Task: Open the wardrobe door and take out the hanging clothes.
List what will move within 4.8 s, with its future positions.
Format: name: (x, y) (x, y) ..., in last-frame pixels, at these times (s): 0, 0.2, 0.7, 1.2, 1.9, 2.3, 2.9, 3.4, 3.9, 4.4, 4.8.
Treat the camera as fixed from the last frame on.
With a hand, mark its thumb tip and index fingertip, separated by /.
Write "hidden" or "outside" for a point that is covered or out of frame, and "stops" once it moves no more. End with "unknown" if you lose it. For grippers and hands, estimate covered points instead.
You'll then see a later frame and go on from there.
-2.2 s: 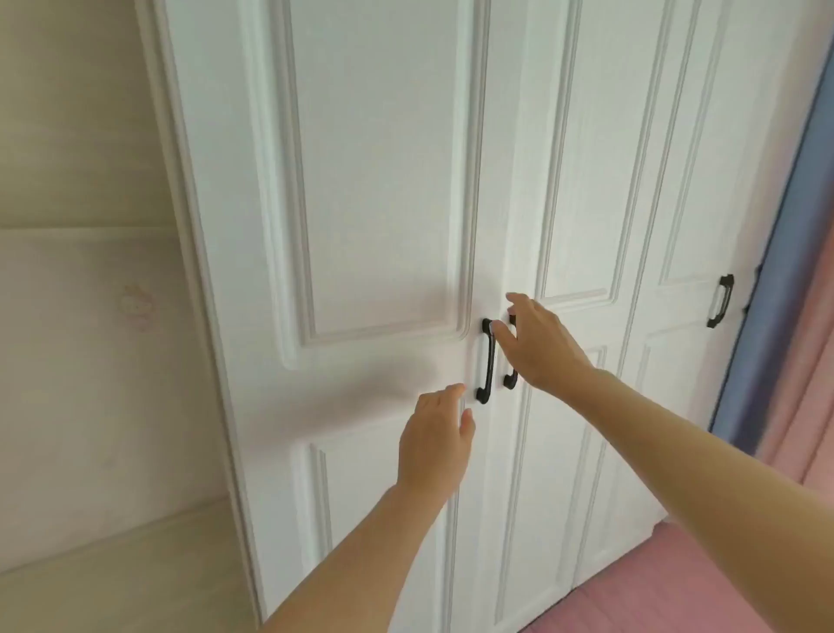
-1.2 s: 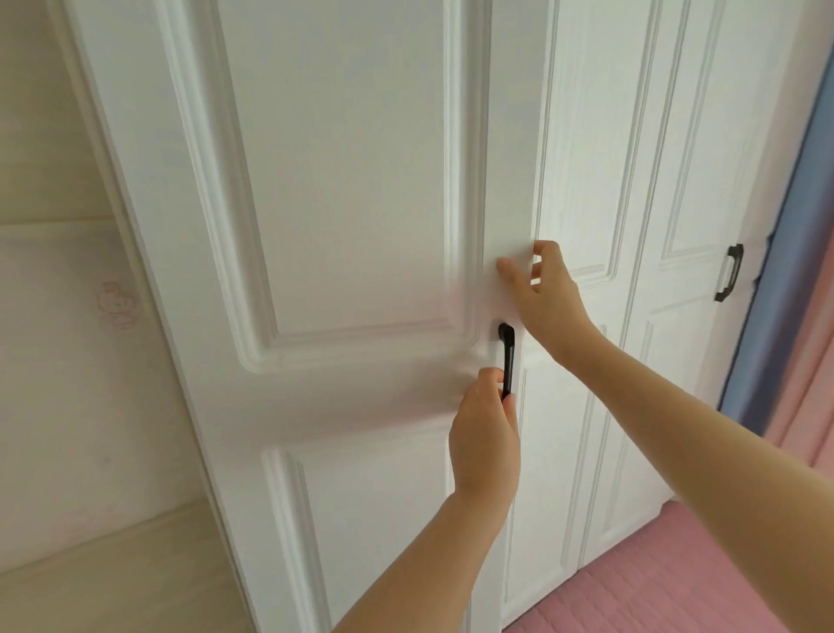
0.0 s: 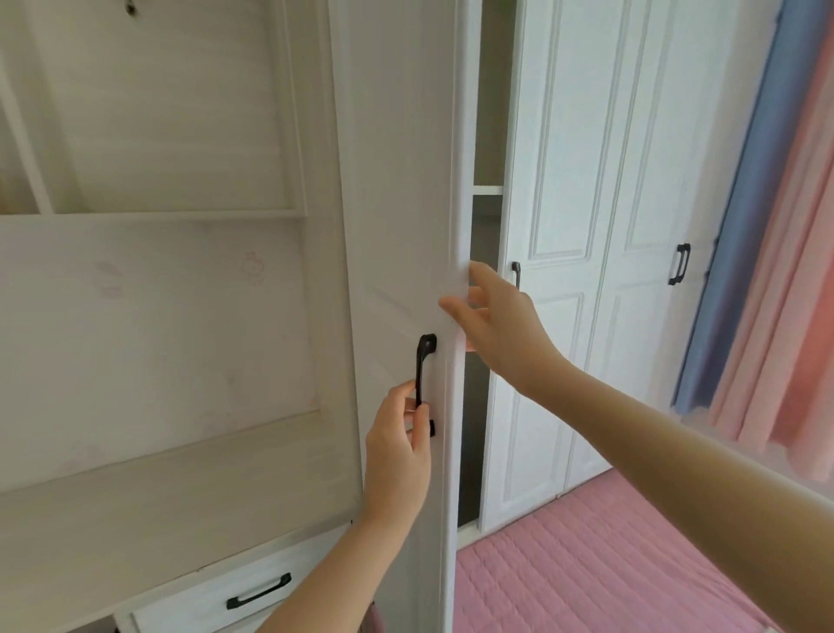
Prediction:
white wardrobe door: (407, 313) (392, 313) (372, 317) (348, 323) (269, 249) stops
black clothes on blue and pink hangers: hidden hidden (407, 446) (407, 446) (407, 446) (407, 446) (407, 446) (400, 358) (423, 344) (422, 335) (418, 327)
left hand: (427, 404)/(431, 385) (420, 420)/(396, 390) (391, 434)/(365, 391) (395, 433)/(360, 406) (486, 369)/(484, 346) (425, 311)/(425, 299) (383, 297)/(383, 291) (390, 293)/(385, 289) (400, 285)/(393, 280) (396, 271)/(397, 268) (388, 261)/(393, 257)
right hand: (440, 294)/(449, 280) (403, 303)/(409, 269) (379, 313)/(387, 265) (421, 340)/(415, 294) (515, 339)/(506, 325) (471, 306)/(468, 298) (398, 293)/(394, 277) (399, 297)/(402, 296) (420, 293)/(423, 290) (424, 285)/(420, 284) (423, 273)/(418, 268)

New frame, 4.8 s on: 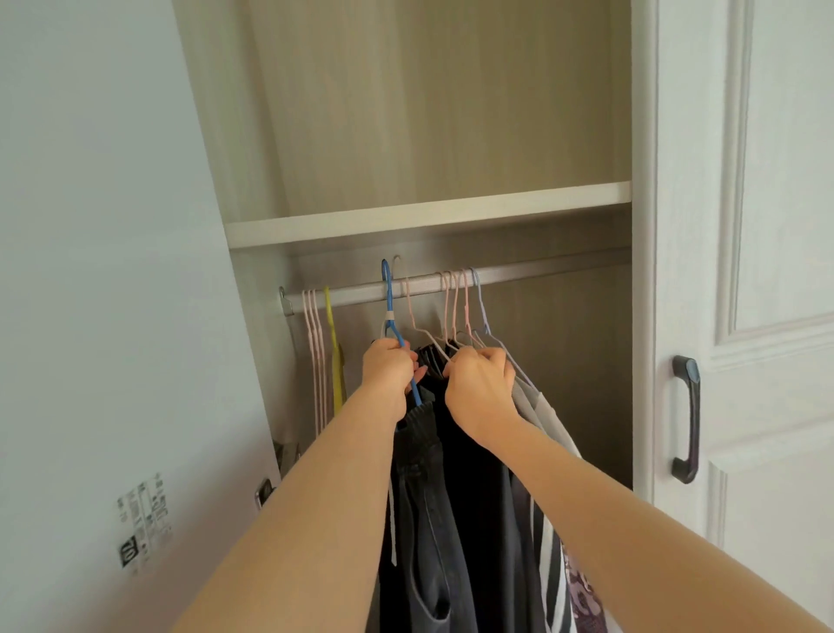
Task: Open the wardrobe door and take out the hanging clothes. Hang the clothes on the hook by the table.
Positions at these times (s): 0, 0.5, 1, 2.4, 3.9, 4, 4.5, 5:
black clothes on blue and pink hangers: (450, 509) (461, 541) outside hidden hidden hidden hidden hidden
left hand: (404, 354)/(411, 346) (399, 336)/(409, 335) (425, 394)/(441, 393) unknown
right hand: (464, 379)/(456, 367) (508, 400)/(486, 380) (551, 446)/(532, 458) unknown

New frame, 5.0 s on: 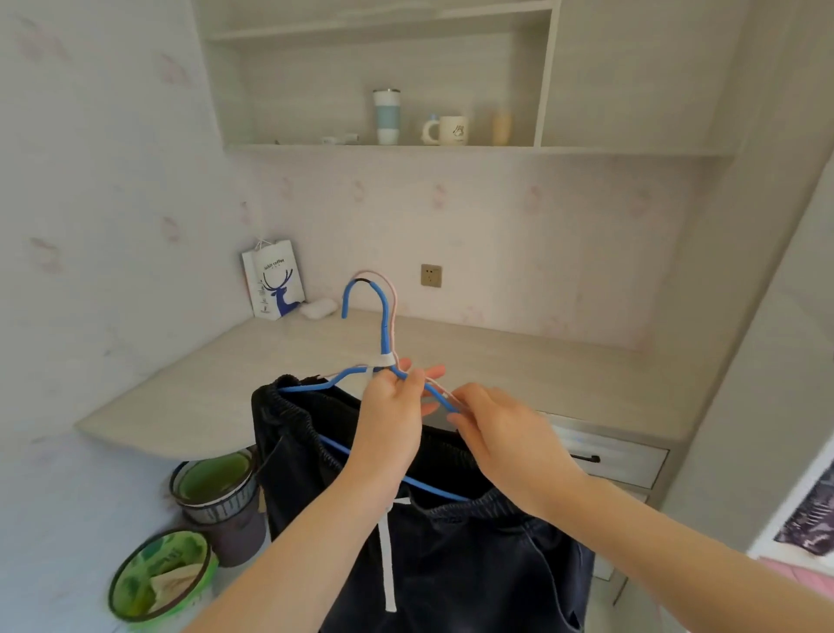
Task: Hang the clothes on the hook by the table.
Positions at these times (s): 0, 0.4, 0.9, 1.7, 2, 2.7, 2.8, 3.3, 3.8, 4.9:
black clothes on blue and pink hangers: (430, 535) (380, 449) (335, 400) (265, 322) (258, 307) (270, 353) (274, 365) (284, 392) (288, 415) (285, 424)
left hand: (414, 364)/(419, 352) (373, 300)/(377, 294) (255, 263)/(272, 277) (191, 216)/(190, 220) (186, 205)/(184, 211) (219, 263)/(219, 268) (222, 276)/(224, 281) (231, 307)/(230, 311) (234, 326)/(231, 332) (244, 343)/(236, 335)
right hand: (450, 409)/(452, 400) (402, 324)/(407, 336) (349, 278)/(351, 289) (278, 202)/(280, 208) (265, 191)/(269, 195) (275, 253)/(279, 257) (277, 265)/(282, 271) (278, 296)/(283, 299) (287, 315)/(292, 320) (300, 324)/(296, 321)

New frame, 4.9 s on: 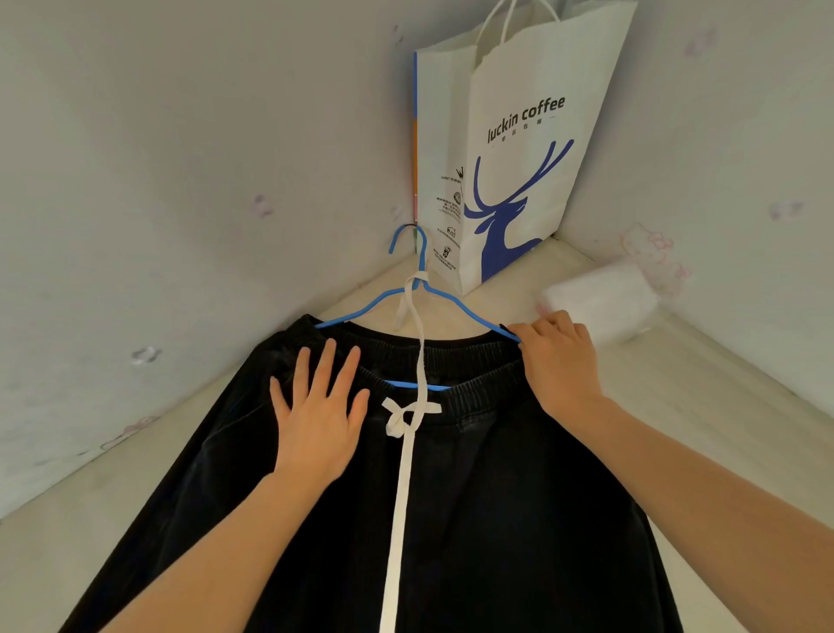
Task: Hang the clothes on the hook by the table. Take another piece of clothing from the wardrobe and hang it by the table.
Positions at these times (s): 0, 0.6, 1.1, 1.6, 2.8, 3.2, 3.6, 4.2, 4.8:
black clothes on blue and pink hangers: (417, 496) (406, 519) (406, 519) (406, 519) (406, 519) (406, 519) (406, 519) hidden hidden
left hand: (359, 394)/(347, 348) (356, 397)/(348, 353) (356, 616)/(355, 552) outside unknown
right hand: (530, 356)/(522, 335) (503, 418)/(517, 369) outside/(523, 572) outside unknown

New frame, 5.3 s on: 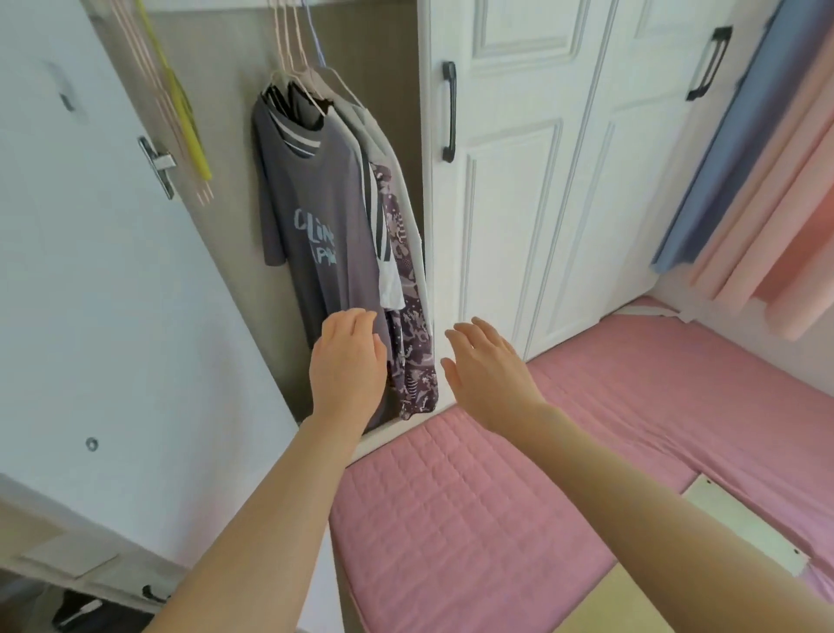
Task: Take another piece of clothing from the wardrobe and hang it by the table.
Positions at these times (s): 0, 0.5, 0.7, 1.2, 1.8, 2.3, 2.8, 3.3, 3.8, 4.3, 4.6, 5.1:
purple T-shirt and striped top on pink hangers: (326, 241) (326, 241) (326, 241) (343, 242) (326, 221) (321, 201) (334, 222) (373, 282) (419, 372) (450, 586) outside outside
left hand: (375, 337)/(369, 318) (355, 198)/(353, 176) (342, 162)/(339, 130) (324, 140)/(322, 134) (287, 113)/(282, 114) (273, 66)/(279, 65) (272, 74)/(287, 83) (321, 115)/(317, 121) (367, 183)/(385, 183) (398, 370)/(435, 338) outside unknown
right hand: (447, 356)/(453, 332) (396, 190)/(396, 180) (374, 160)/(371, 146) (348, 142)/(350, 127) (323, 122)/(326, 106) (316, 79)/(321, 85) (328, 89)/(326, 103) (372, 126)/(368, 147) (451, 217)/(448, 252) (548, 478)/(547, 515) unknown

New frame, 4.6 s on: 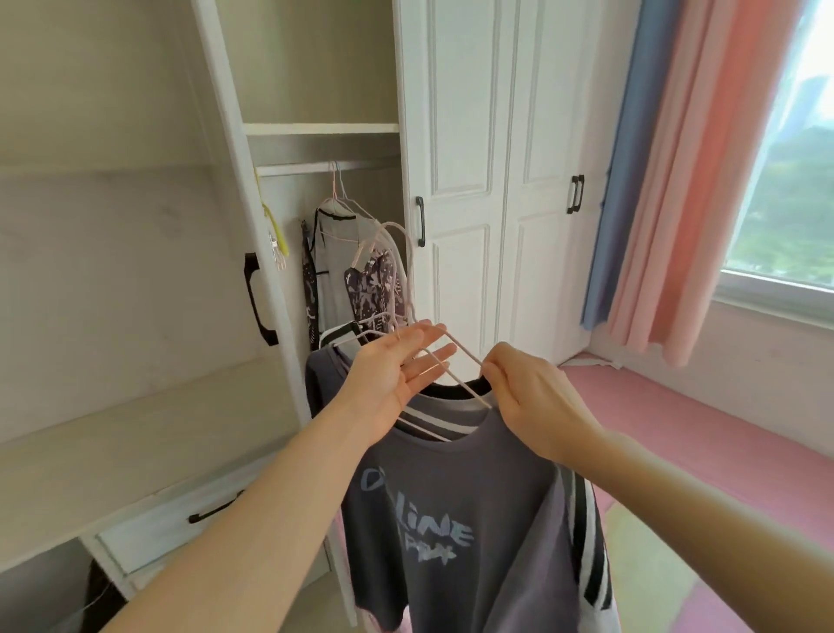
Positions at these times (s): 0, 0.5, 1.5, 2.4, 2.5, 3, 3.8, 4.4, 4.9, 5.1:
purple T-shirt and striped top on pink hangers: (450, 509) outside outside hidden hidden outside outside outside outside outside
left hand: (424, 333)/(437, 327) (419, 380)/(424, 368) outside unknown
right hand: (486, 361)/(487, 378) (512, 421)/(524, 446) outside outside outside outside outside outside outside outside

